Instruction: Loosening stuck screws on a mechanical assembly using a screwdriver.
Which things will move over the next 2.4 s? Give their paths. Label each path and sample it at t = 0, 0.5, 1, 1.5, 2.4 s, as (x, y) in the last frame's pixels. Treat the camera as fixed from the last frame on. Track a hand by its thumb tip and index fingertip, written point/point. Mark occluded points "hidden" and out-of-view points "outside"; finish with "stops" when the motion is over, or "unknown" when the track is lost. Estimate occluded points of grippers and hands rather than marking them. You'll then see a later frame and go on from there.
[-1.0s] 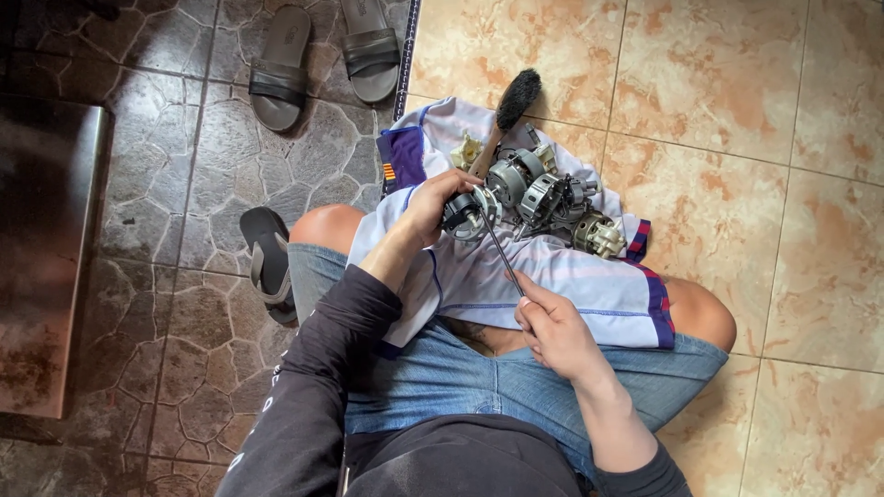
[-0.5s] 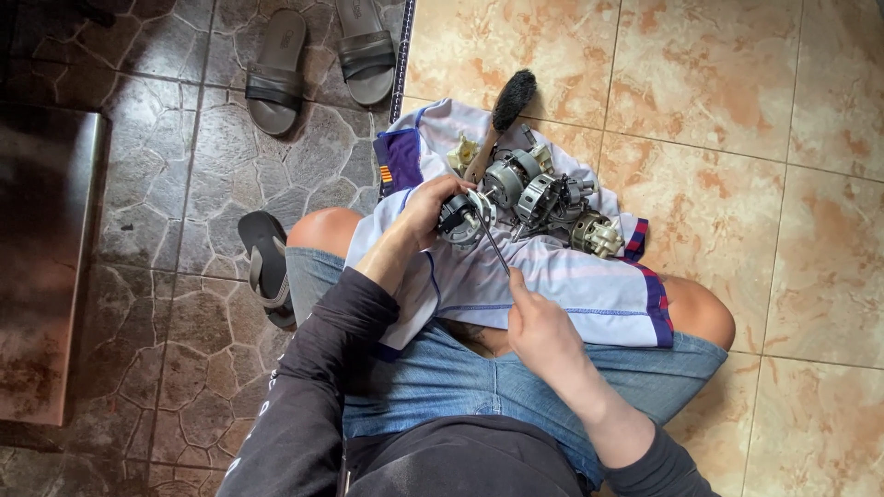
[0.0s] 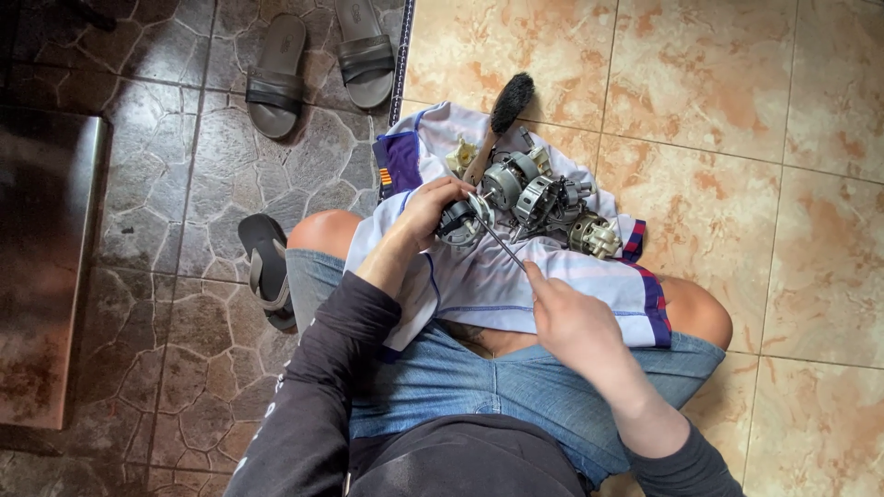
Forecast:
small black and silver motor assembly: (464, 220) (465, 217) (466, 216) (455, 203) (457, 205)
long-shaft screwdriver: (518, 262) (544, 265) (538, 260) (529, 266) (528, 268)
left hand: (466, 193)/(473, 184) (467, 198)/(477, 178) (471, 193)/(471, 187) (443, 167)/(451, 165) (444, 167)/(453, 169)

